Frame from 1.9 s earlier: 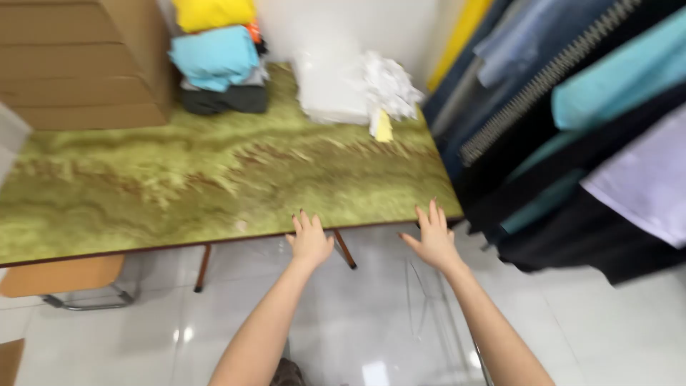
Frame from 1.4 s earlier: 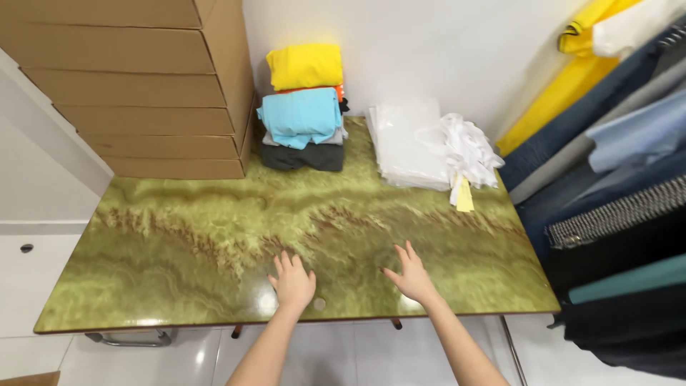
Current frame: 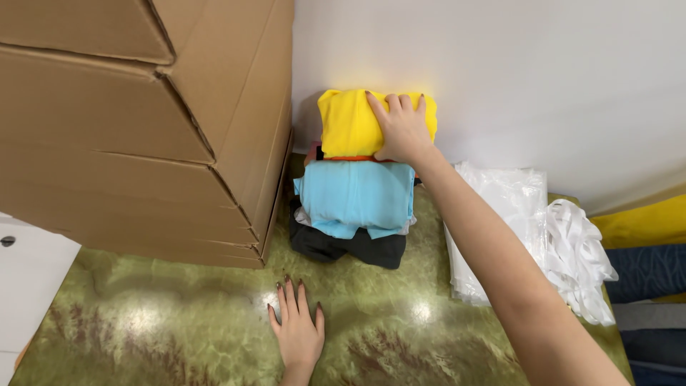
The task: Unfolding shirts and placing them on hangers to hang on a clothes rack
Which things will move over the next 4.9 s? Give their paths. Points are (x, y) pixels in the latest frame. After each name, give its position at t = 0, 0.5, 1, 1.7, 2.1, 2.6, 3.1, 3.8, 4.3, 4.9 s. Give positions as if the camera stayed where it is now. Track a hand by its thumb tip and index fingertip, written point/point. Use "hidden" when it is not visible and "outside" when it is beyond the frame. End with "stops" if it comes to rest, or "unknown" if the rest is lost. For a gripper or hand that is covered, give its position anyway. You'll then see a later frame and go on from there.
yellow polo shirt: (370, 123) (371, 117) (404, 182) (280, 365) (286, 366) outside outside outside outside outside
left hand: (319, 308)/(301, 285) (318, 307)/(301, 284) (310, 316)/(302, 298) (236, 373)/(226, 375) (236, 379)/(232, 378) outside outside/(255, 341) outside outside/(293, 340) outside/(292, 370)
right hand: (379, 154)/(369, 95) (374, 134)/(382, 102) (430, 206)/(436, 178) outside/(289, 380) outside/(338, 361) outside outside outside outside/(370, 385) outside/(398, 369)

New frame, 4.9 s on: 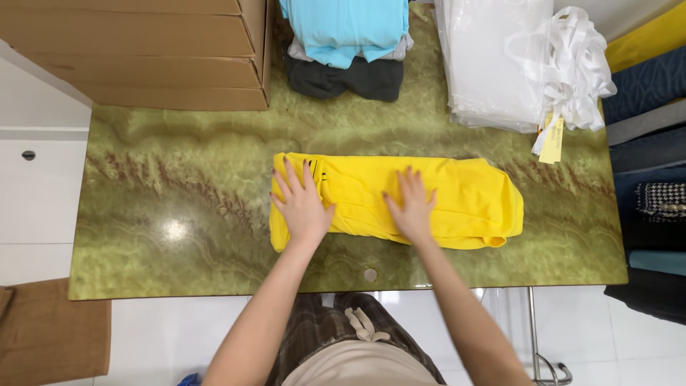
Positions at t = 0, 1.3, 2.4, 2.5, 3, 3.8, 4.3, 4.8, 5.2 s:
yellow polo shirt: (386, 199) (368, 186) (342, 198) (334, 199) (311, 170) (319, 185) (305, 196) (306, 208) (301, 209)
left hand: (330, 206)/(304, 164) (265, 171)/(259, 168) (272, 179)/(266, 173) (257, 188)/(245, 176) (238, 238)/(231, 249) (220, 199)/(194, 195) (243, 206)/(226, 181) (246, 191)/(217, 174) (244, 193)/(217, 174)
right hand: (384, 196)/(397, 173) (313, 179)/(331, 174) (281, 188)/(276, 162) (274, 189)/(272, 174) (310, 25)/(314, 5) (402, 198)/(420, 180) (398, 224)/(403, 226) (450, 183)/(449, 184) (423, 184)/(450, 177)

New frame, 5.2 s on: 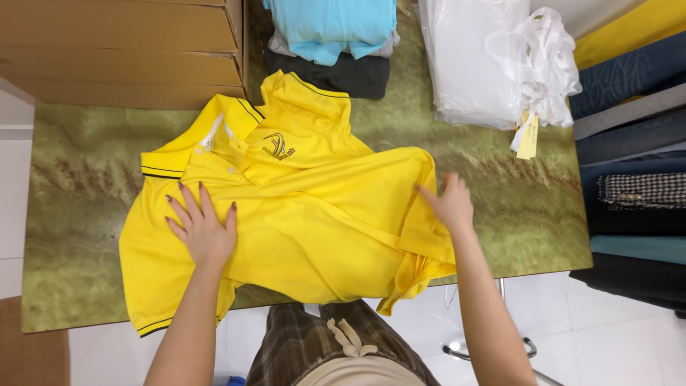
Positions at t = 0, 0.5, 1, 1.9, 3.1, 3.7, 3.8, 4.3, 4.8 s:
yellow polo shirt: (295, 220) (296, 222) (279, 222) (275, 231) (463, 292) outside outside outside outside
left hand: (232, 206)/(201, 186) (231, 211)/(199, 190) (176, 172)/(151, 167) (197, 203)/(188, 196) (444, 292)/(441, 297) (619, 375)/(615, 370) (628, 374)/(627, 372) outside outside
right hand: (417, 189)/(442, 180) (468, 181)/(480, 167) (284, 208)/(282, 175) (246, 148)/(230, 118) (580, 331)/(581, 333) outside outside outside outside

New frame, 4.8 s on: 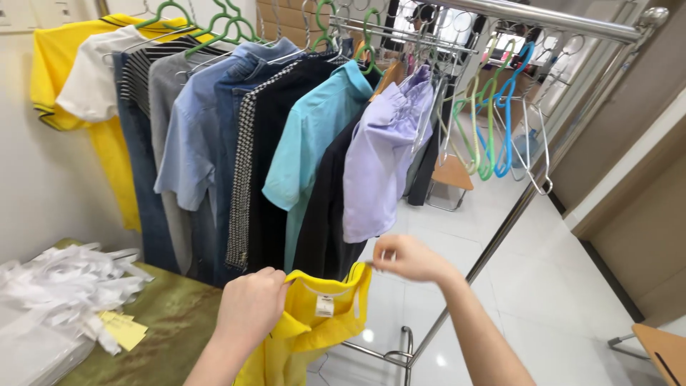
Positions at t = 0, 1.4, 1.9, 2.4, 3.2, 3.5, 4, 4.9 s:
yellow polo shirt: (305, 332) (333, 305) (321, 313) (308, 344) outside outside outside outside
silver wire hanger: (431, 116) (433, 105) (430, 132) (429, 258) (476, 357) (480, 380) outside outside
left hand: (287, 281)/(274, 294) (316, 270)/(313, 279) (309, 268)/(302, 277) (302, 286)/(295, 290) (333, 346)/(326, 354) (369, 377)/(365, 384) outside outside
right hand: (378, 264)/(379, 268) (423, 102)/(415, 95) (422, 131)/(419, 123) (421, 261)/(421, 278) (515, 357)/(499, 354) (515, 379)/(503, 378) outside outside

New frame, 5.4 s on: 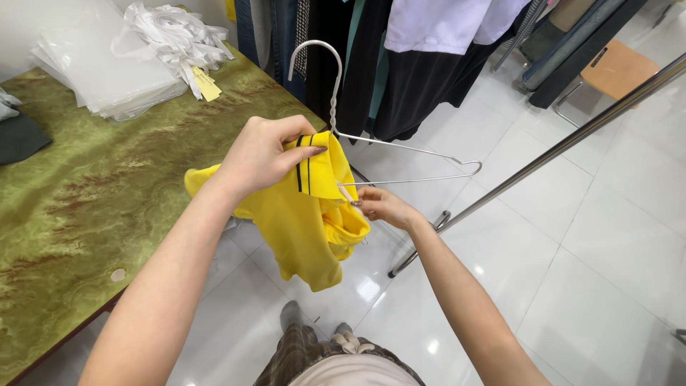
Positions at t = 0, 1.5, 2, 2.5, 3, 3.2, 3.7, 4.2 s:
yellow polo shirt: (300, 214) (321, 213) (329, 190) (376, 191) (382, 192) (383, 187) (380, 151) (400, 55)
silver wire hanger: (338, 155) (329, 163) (346, 158) (389, 145) (379, 137) (379, 146) (387, 85) outside
left hand: (316, 147)/(314, 142) (317, 169)/(317, 161) (327, 160)/(330, 154) (317, 133)/(311, 110) (393, 168)/(380, 171) (364, 170)/(366, 180) (355, 110)/(345, 122) outside
right hand: (355, 204)/(353, 201) (375, 172)/(373, 182) (399, 166)/(400, 148) (440, 179)/(446, 198) (367, 193)/(365, 187) (349, 214)/(354, 205) (577, 9)/outside outside

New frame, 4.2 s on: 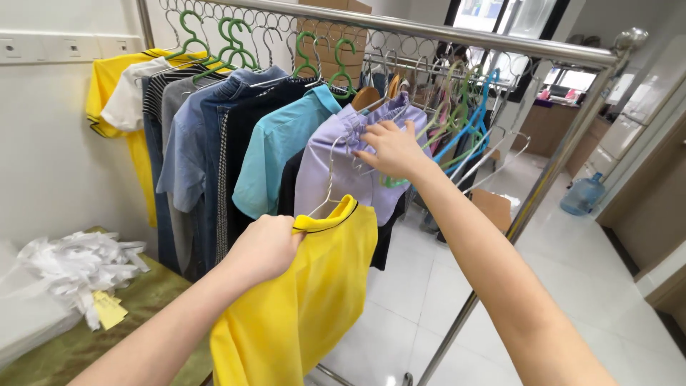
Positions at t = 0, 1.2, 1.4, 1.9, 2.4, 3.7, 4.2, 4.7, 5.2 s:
yellow polo shirt: (300, 300) (358, 192) (360, 193) (360, 203) (360, 216) stops
silver wire hanger: (322, 214) (392, 96) (394, 104) (392, 118) hidden hidden hidden hidden hidden
left hand: (301, 234)/(293, 239) (386, 110)/(380, 110) (387, 115)/(382, 117) (384, 148)/(370, 142) (304, 299)/(288, 297) outside outside outside outside
right hand: (360, 153)/(362, 140) (389, 161)/(406, 174) (389, 164)/(406, 175) (392, 180)/(402, 179) (347, 253)/(355, 231) outside outside outside outside

